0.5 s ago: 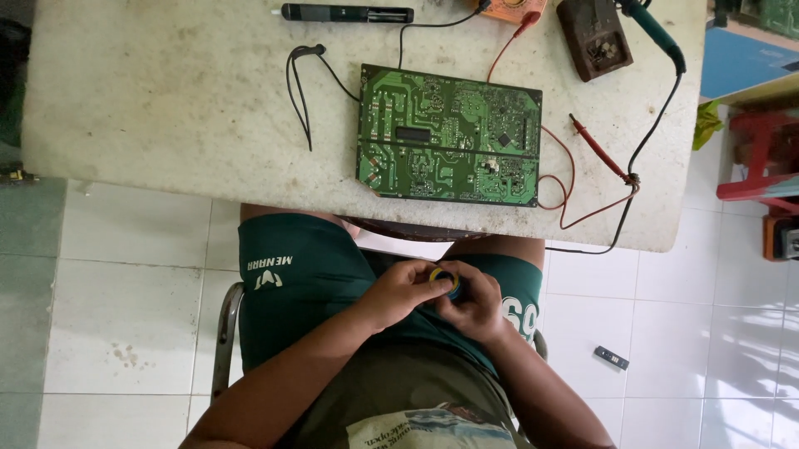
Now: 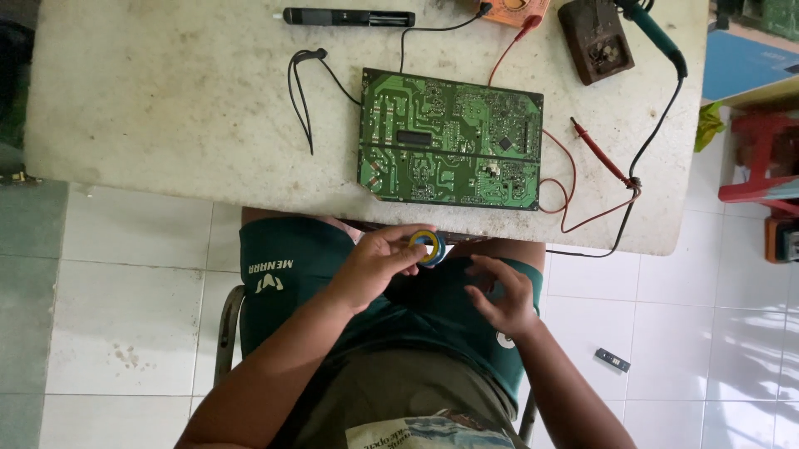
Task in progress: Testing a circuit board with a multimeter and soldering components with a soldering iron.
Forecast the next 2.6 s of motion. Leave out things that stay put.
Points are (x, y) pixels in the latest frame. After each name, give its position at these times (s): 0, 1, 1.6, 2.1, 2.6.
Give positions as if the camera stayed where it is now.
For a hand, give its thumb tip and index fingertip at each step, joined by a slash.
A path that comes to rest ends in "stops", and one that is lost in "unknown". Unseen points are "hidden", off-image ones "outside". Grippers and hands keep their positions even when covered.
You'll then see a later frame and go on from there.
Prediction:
blue and yellow solder spool: (427, 247) hidden outside hidden hidden
left hand: (429, 250)/(434, 227) outside (464, 409)/(490, 391) (463, 412)/(483, 395) (460, 398)/(479, 383)
right hand: (468, 286)/(474, 257) (490, 253)/(491, 252) (486, 252)/(486, 252) (616, 207)/(590, 177) (622, 153)/(610, 157)

